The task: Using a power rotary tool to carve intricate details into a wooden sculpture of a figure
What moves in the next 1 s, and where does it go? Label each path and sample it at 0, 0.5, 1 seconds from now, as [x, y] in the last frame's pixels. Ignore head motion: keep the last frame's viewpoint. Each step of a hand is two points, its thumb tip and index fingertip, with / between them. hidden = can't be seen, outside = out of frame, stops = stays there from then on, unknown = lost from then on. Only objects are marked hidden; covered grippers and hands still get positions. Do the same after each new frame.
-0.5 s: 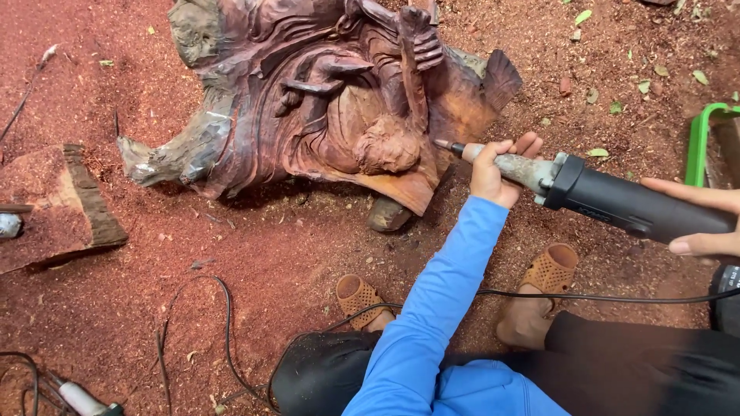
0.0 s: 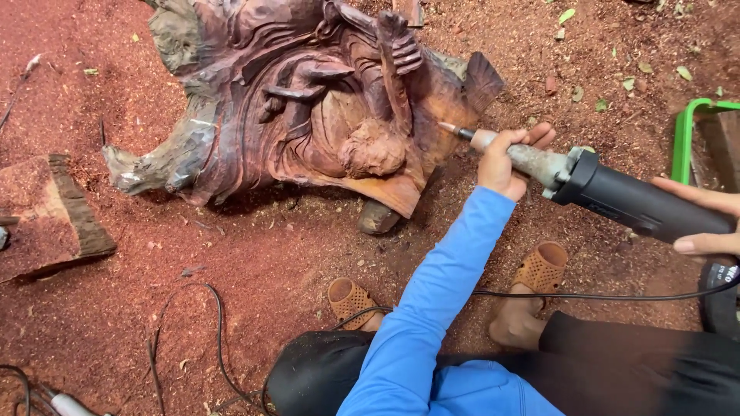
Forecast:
black and gray rotary carving tool: [597, 187] [581, 199] [600, 184]
left hand: [518, 135]/[519, 136] [503, 154]/[506, 153] [520, 130]/[520, 132]
right hand: [683, 252]/[655, 178] [662, 251]/[630, 186] [676, 240]/[651, 174]

